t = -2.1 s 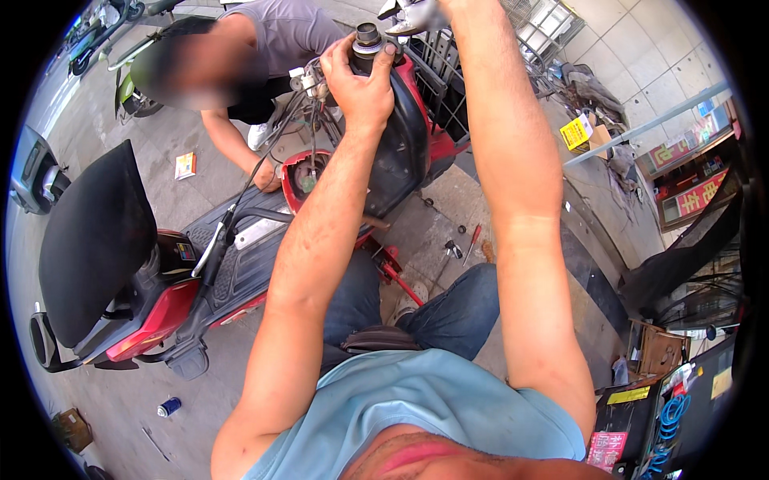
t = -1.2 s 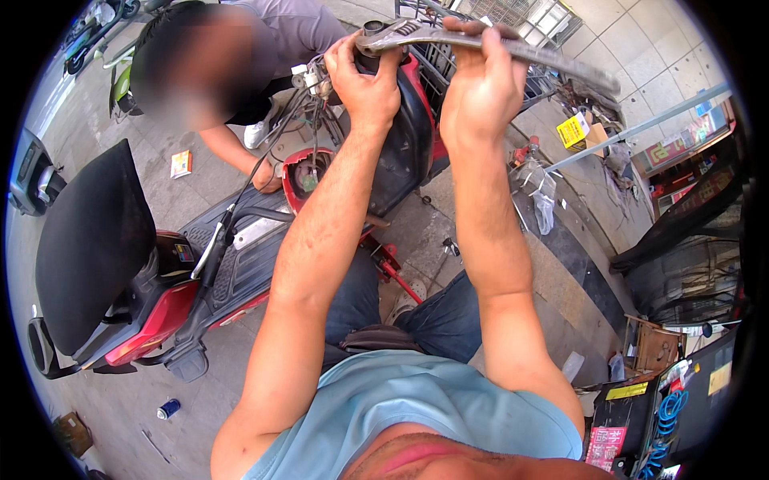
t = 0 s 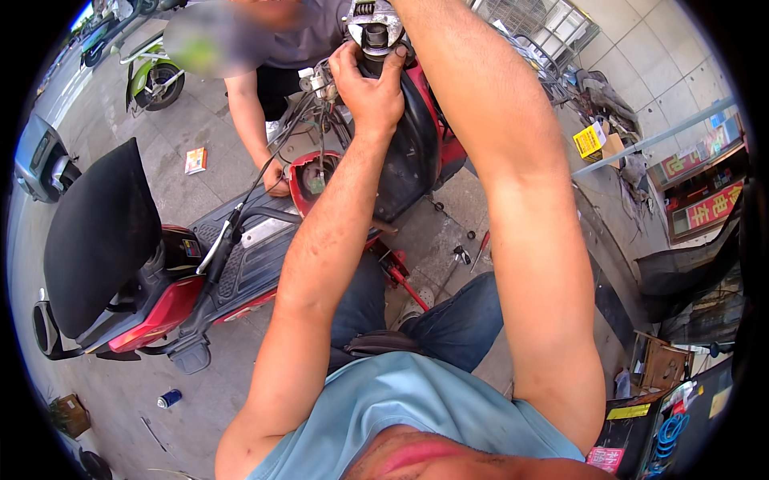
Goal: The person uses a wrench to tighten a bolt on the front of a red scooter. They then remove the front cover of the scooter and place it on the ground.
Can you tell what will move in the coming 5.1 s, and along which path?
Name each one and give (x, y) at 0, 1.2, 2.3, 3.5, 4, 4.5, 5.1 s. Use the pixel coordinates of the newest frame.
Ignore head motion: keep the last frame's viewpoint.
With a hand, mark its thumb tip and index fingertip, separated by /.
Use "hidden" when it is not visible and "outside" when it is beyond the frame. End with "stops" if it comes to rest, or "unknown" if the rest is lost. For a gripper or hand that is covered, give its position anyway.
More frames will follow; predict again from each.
large silver adjustable wrench: (375, 17) (396, 21) (354, 139) (525, 43) (484, 31) (483, 40) (491, 64)
left hand: (404, 53)/(361, 45) (408, 53)/(367, 42) (361, 53)/(325, 51) (405, 54)/(366, 41) (409, 51)/(370, 36) (404, 54)/(368, 37) (402, 53)/(365, 36)
right hand: outside outside (353, 118)/(359, 102) (611, 37)/(584, 50) (554, 19)/(536, 29) (543, 23)/(523, 30) (529, 53)/(502, 43)

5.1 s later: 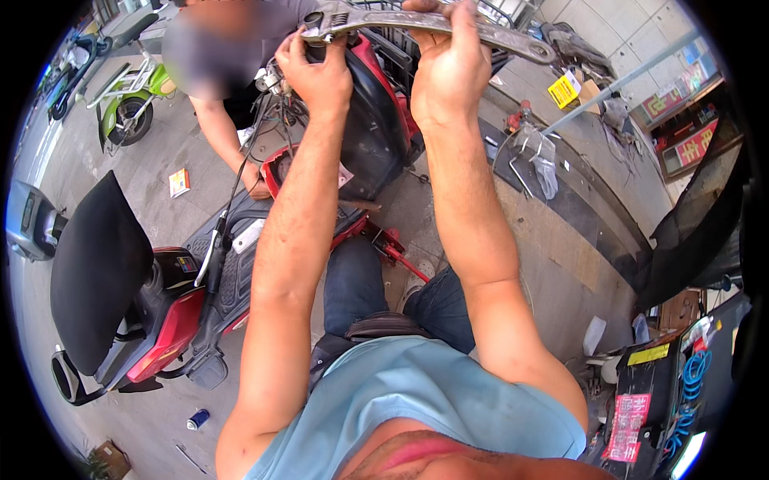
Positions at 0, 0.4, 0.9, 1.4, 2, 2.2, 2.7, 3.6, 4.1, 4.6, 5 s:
large silver adjustable wrench: (427, 24) (442, 21) (461, 18) (470, 43) (482, 84) (462, 121) (385, 89) (387, 68) (356, 61) (342, 64) (296, 66)
left hand: (345, 36)/(307, 28) (467, 34)/outside (486, 43)/(489, 7) outside (516, 69)/(503, 34) (485, 91)/(467, 37) (397, 93)/(380, 43) (390, 127)/(371, 64) (379, 130)/(311, 84) (361, 119)/(308, 74) (292, 173)/(273, 86)
right hand: (462, 6)/(433, 3) (479, 11)/(451, 9) (402, 153)/(413, 126) (369, 133)/(377, 111) (370, 133)/(376, 110) (370, 133)/(378, 109) (372, 131)/(380, 108) (364, 138)/(366, 116) stops

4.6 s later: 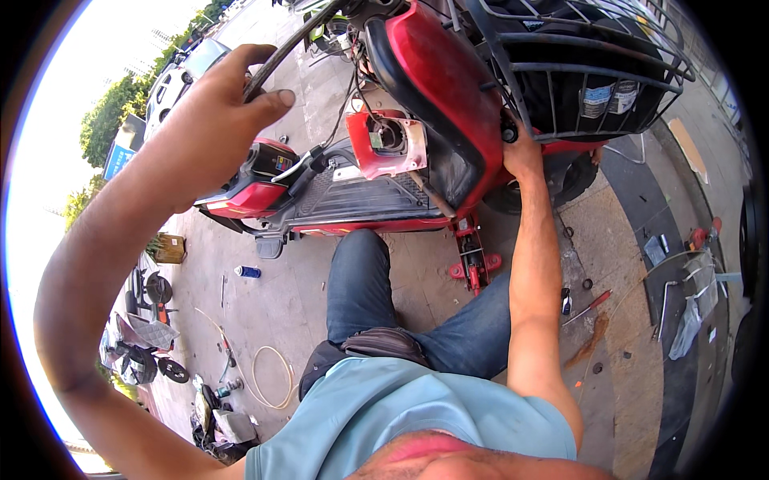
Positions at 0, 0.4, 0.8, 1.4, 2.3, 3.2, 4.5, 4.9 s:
large silver adjustable wrench: (294, 43) (294, 42) (293, 46) (294, 40) (294, 41) (327, 74) (436, 243) (415, 259)
left hand: (284, 97)/(272, 54) (258, 129)/(261, 61) (261, 107)/(261, 61) (268, 82)/(255, 54) (261, 83)/(255, 55) (351, 37)/(342, 28) (392, 257)/(376, 236) (252, 137)/(239, 152)
right hand: (491, 133)/(503, 111) (494, 136)/(506, 118) (494, 136)/(507, 116) (497, 139)/(506, 115) (494, 137)/(504, 116) (492, 131)/(498, 132) (424, 245)/(418, 240) (397, 270)/(404, 272)

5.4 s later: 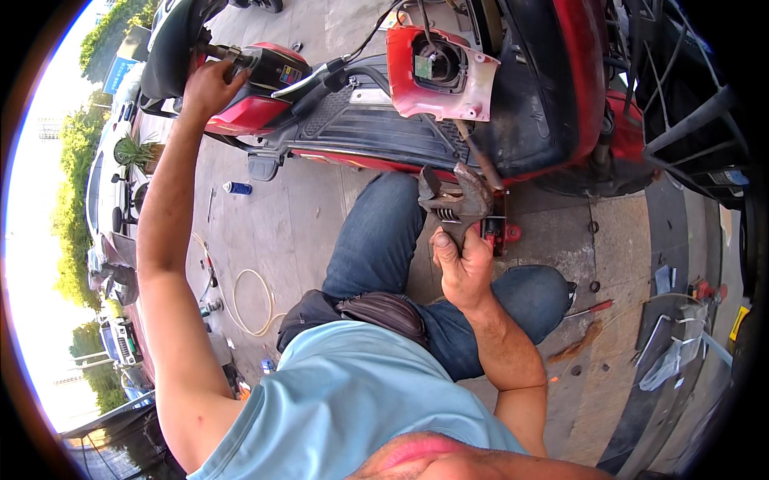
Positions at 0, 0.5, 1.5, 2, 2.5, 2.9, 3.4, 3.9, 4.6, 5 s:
large silver adjustable wrench: (457, 222) (458, 229) outside hidden hidden hidden hidden hidden hidden hidden
left hand: (246, 71)/(226, 77) (249, 52)/(231, 61) unknown

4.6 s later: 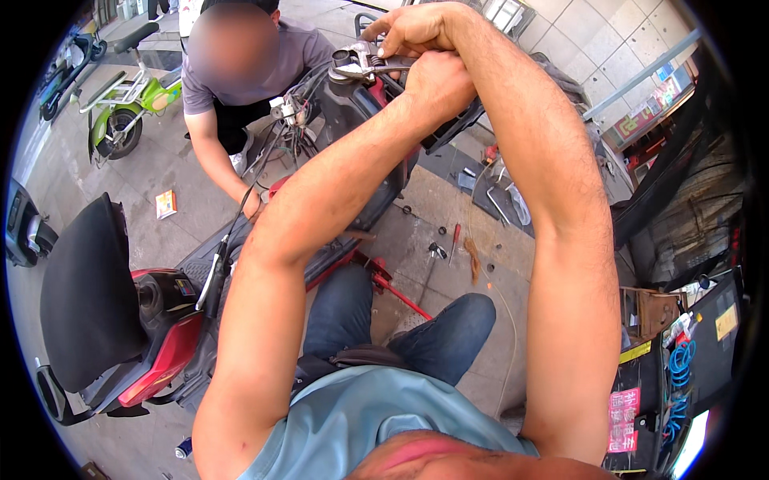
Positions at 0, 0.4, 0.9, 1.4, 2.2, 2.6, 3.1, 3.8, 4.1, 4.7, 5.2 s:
large silver adjustable wrench: (399, 67) (401, 68) (397, 66) (401, 65) (397, 67) (392, 72) (409, 91) (436, 124) (418, 147) (426, 138) (416, 149)
left hand: (472, 79)/(476, 70) (481, 74)/(486, 64) (477, 75)/(480, 64) (475, 76)/(477, 69) (469, 80)/(468, 66) (471, 78)/(478, 58) (473, 92)/(475, 62) (449, 141)/(456, 120) (440, 174)/(435, 144) (460, 156)/(439, 132) (439, 166)/(434, 148)
right hand: (378, 56)/(358, 46) (378, 57)/(363, 48) (378, 57)/(358, 48) (387, 61)/(356, 38) (409, 48)/(396, 19) (427, 193)/(441, 176) (372, 168)/(401, 142) (383, 160)/(401, 138) (379, 164)/(400, 140) (401, 146)/(406, 134) (398, 143)/(379, 137)

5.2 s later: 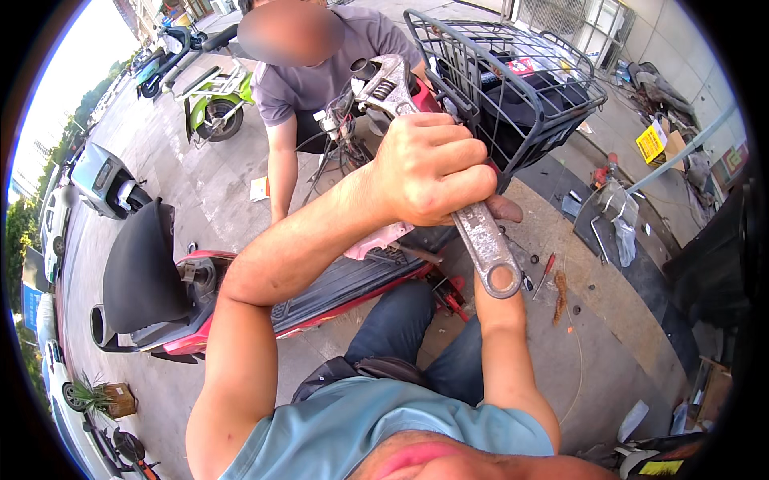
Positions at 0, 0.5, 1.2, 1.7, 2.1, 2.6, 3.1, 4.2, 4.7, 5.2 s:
large silver adjustable wrench: (447, 180) (442, 181) (452, 152) (435, 168) (406, 174) (409, 164) (467, 204) (456, 60) (446, 63) (448, 66)
left hand: (481, 204)/(468, 181) (496, 219)/(459, 183) (498, 249)/(498, 226) (506, 285)/(492, 264) (458, 291)/(436, 280) (468, 285)/(442, 270) (523, 344)/(504, 327) (399, 93)/(372, 56) (391, 87)/(371, 56) (383, 85)/(377, 69)
right hand: (480, 159)/(460, 151) (490, 169)/(463, 158) (507, 206)/(487, 193) (496, 238)/(494, 225) (460, 169)/(467, 159) (461, 171)/(470, 160) (441, 144)/(424, 141) (430, 46)/(446, 59) (422, 51)/(447, 60) (426, 55)/(448, 63)

